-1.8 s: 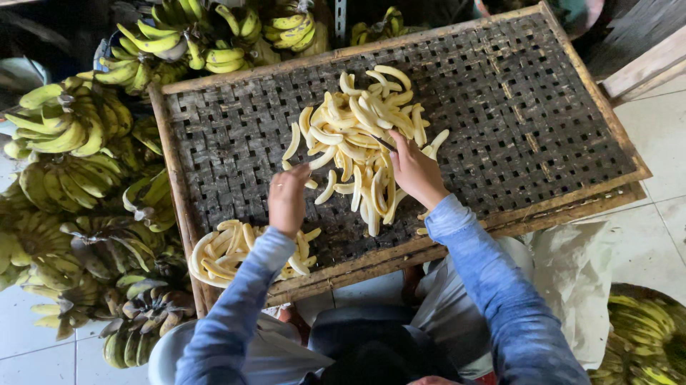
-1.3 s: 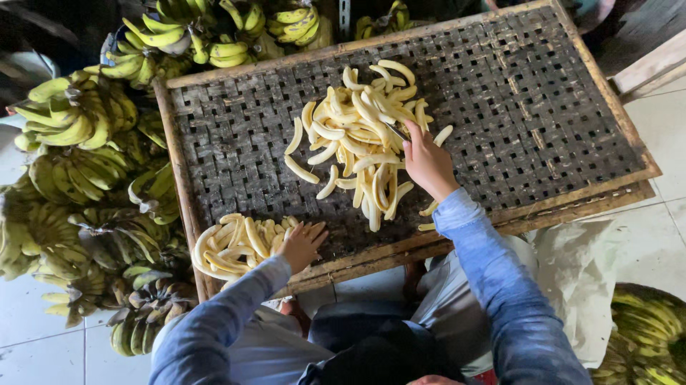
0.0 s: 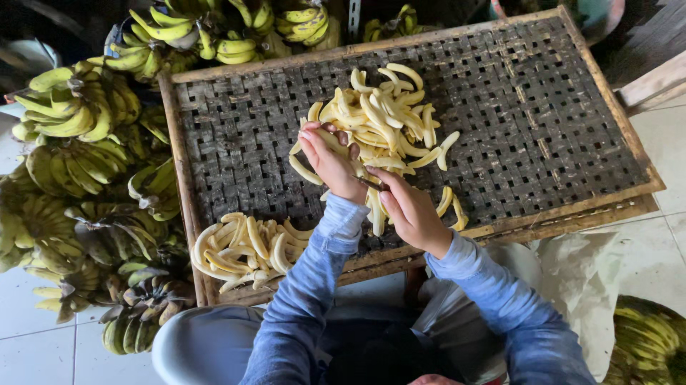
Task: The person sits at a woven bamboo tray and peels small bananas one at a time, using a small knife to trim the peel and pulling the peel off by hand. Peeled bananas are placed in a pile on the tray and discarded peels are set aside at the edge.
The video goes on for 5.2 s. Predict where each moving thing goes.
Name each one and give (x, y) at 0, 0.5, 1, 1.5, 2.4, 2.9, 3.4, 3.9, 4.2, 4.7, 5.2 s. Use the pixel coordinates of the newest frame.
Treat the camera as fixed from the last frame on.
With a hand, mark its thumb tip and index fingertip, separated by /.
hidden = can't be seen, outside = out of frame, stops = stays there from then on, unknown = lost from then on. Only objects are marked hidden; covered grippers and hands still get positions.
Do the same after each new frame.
small knife with teal handle: (377, 185) (378, 186) hidden hidden (407, 144) (401, 146) (384, 173) (378, 188) (380, 185) hidden hidden
peeled banana: (341, 153) (349, 159) (367, 177) (374, 173) (379, 162) (379, 162) hidden hidden hidden hidden hidden
peeled banana: hidden hidden hidden hidden hidden hidden (319, 147) (337, 143) (352, 158) (374, 173) (384, 169)
left hand: (305, 130)/(318, 127) (319, 135)/(328, 134) (345, 151)/(354, 151) (370, 157)/(380, 143) (267, 224)/(253, 214) (268, 214)/(256, 206) (291, 127)/(300, 114) (301, 124)/(313, 109) (321, 127)/(331, 118) (356, 142)/(368, 137) (372, 142)/(388, 138)
right hand: (382, 194)/(372, 169) (381, 193)/(373, 167) (378, 184)/(370, 157) (394, 157)/(387, 136) (406, 153)/(410, 126) (402, 157)/(406, 131) (385, 182)/(375, 161) (384, 196)/(375, 169) (380, 192)/(376, 164) (385, 177)/(381, 150) (412, 157)/(405, 129)

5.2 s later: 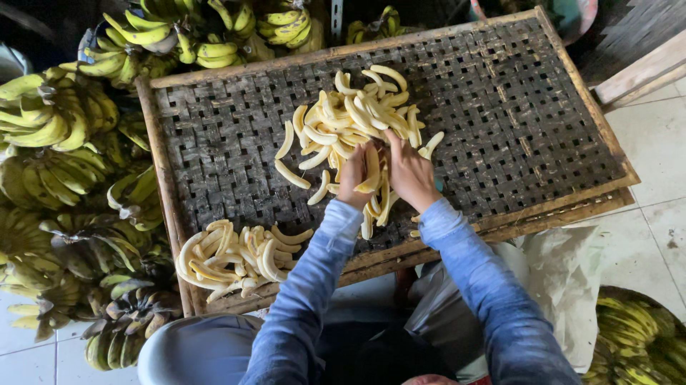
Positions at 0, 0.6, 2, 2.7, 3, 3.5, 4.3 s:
small knife with teal handle: hidden (393, 147) (374, 181) hidden hidden hidden (401, 152)
peeled banana: hidden hidden (340, 144) (351, 155) (363, 169) (364, 183) (356, 181)
left hand: (358, 144)/(375, 139) (279, 286)/(296, 260) (303, 125)/(313, 116) (319, 133)/(330, 127) (331, 138)/(347, 136) (356, 151)/(369, 145) (285, 266)/(293, 232)
right hand: (399, 158)/(391, 130) (396, 155)/(401, 130) (380, 190)/(374, 165) (376, 187)/(371, 160) (377, 182)/(373, 154) (384, 172)/(371, 148) (398, 157)/(417, 161)

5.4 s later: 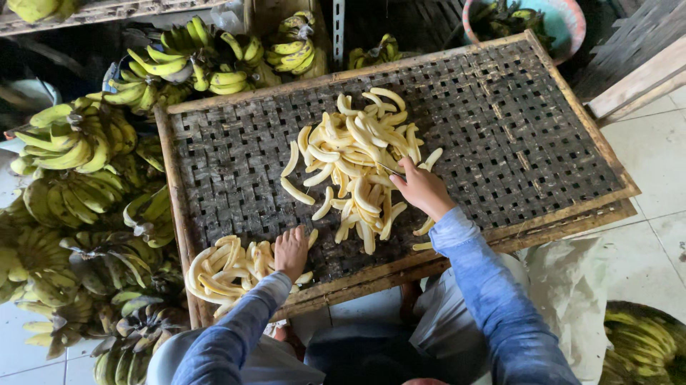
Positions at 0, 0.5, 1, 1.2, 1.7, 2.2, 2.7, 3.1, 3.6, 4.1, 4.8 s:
small knife with teal handle: (396, 172) (386, 178) (384, 182) (391, 183) (402, 187) (388, 179) hidden hidden hidden hidden (399, 155)
peeled banana: (311, 238) (304, 227) (308, 201) (313, 163) (356, 148) (351, 154) (364, 164) (373, 179) (378, 168) (354, 168) hidden
left hand: (308, 237)/(302, 227) (310, 233)/(299, 217) (311, 209)/(306, 192) (321, 166)/(306, 147) (325, 127)/(325, 119) (318, 136)/(324, 131) (332, 139)/(342, 138) (361, 147)/(371, 147) (387, 157)/(393, 148) (265, 217)/(255, 197) (242, 242)/(229, 231)
right hand: (392, 177)/(403, 164) (386, 184)/(395, 173) (383, 185)/(392, 172) (387, 168)/(376, 165) (404, 176)/(388, 162) (394, 188)/(383, 168) (389, 187)/(382, 164) (385, 179)/(380, 155) (399, 158)/(404, 132) (431, 165)/(426, 137) (413, 173)/(403, 145)

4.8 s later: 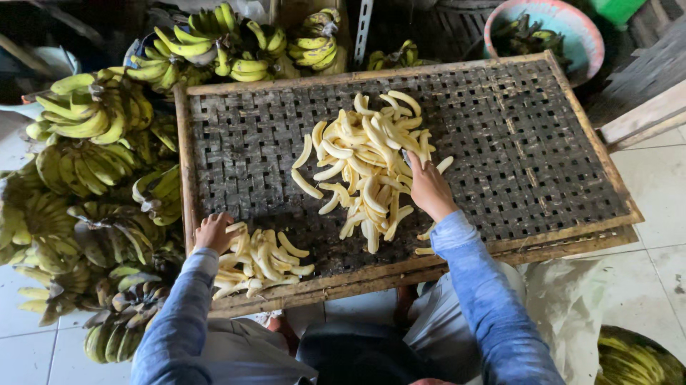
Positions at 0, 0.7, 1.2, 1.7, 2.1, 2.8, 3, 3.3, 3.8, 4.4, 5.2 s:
small knife with teal handle: (407, 160) (401, 166) (399, 170) (390, 196) (386, 189) hidden hidden hidden hidden (410, 164) (401, 168)
peeled banana: hidden hidden (297, 228) (348, 161) (348, 152) (366, 163) (371, 171) (378, 185) (374, 193) hidden hidden
left hand: (242, 230)/(231, 218) (290, 267)/(293, 251) (301, 231)/(295, 224) (320, 139)/(336, 125) (317, 132)/(323, 120) (338, 139)/(349, 131) (347, 144)/(359, 136) (363, 149)/(374, 148) (368, 162)/(384, 155) (295, 283)/(309, 258) (305, 281)/(306, 265)
right hand: (419, 180)/(413, 151) (411, 184)/(407, 155) (407, 186)/(404, 157) (390, 183)/(375, 174) (390, 195)/(377, 175) (388, 197)/(385, 170) (387, 194)/(385, 167) (389, 187)/(386, 162) (386, 178)/(384, 159) (414, 174)/(422, 148) (403, 178)/(409, 153)

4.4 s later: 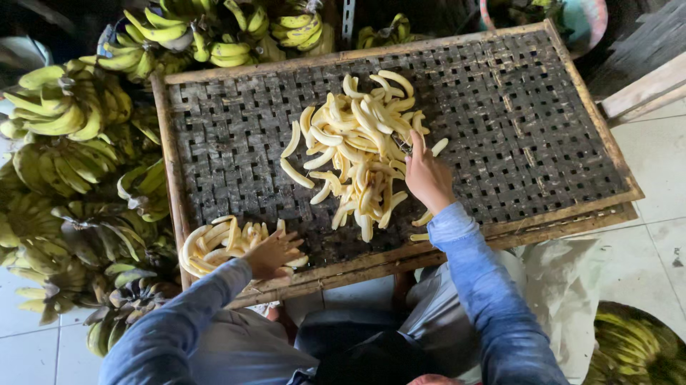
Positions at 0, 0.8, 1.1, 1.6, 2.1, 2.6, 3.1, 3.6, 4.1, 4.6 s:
small knife with teal handle: (405, 148) (395, 152) (391, 149) (389, 182) (383, 186) (378, 177) (399, 155) (413, 140) (402, 143) (401, 145)
peeled banana: (297, 262) (304, 262) (343, 241) (356, 146) (370, 153) (377, 167) (369, 180) hidden hidden hidden
peeled banana: (282, 229) (282, 229) (295, 232) (298, 232) stops
left hand: (294, 272)/(307, 247) (303, 270)/(304, 254) (328, 226)/(340, 224) (314, 119)/(318, 108) (322, 113)/(333, 119) (340, 129)/(355, 133) (364, 153)/(373, 151) (358, 170)/(344, 143) (271, 270)/(285, 256) (299, 218)/(300, 206)
right hand: (409, 157)/(417, 130) (398, 162)/(403, 136) (390, 155)/(391, 138) (395, 186)/(377, 165) (389, 194)/(382, 166) (385, 185)/(382, 159) (384, 172)/(383, 152) (422, 156)/(426, 118) (405, 153)/(412, 122) (403, 157)/(411, 125)

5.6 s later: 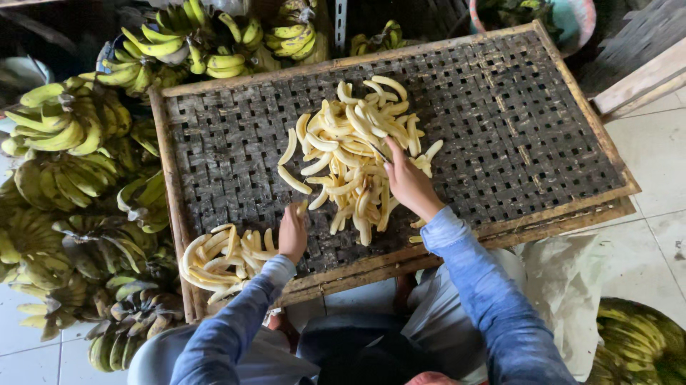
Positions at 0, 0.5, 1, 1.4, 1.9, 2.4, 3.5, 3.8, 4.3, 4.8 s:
small knife with teal handle: (385, 156) (375, 189) (371, 194) (379, 170) (386, 149) (390, 149) (385, 163) (386, 162) (379, 184) (377, 193)
peeled banana: (301, 210) (336, 153) (343, 165) (364, 181) (360, 177) (356, 176) (356, 176) (356, 176) hidden hidden
peeled banana: hidden hidden hidden hidden hidden hidden hidden (288, 247) (334, 162) (341, 156)
left hand: (303, 213)/(300, 203) (311, 128)/(319, 119) (315, 137)/(326, 140) (342, 152)/(355, 155) (349, 155)/(356, 146) (276, 270)/(282, 250) (272, 268)/(281, 251) (283, 247)/(288, 241) (302, 138)/(305, 127) (308, 134)/(319, 126)
right hand: (387, 164)/(390, 137) (383, 195)/(368, 174) (377, 200)/(371, 174) (379, 188)/(373, 160) (398, 161)/(392, 137) (394, 164)/(396, 136) (388, 172)/(390, 146) (388, 172)/(389, 147) (380, 192)/(366, 173) (383, 203)/(377, 180)

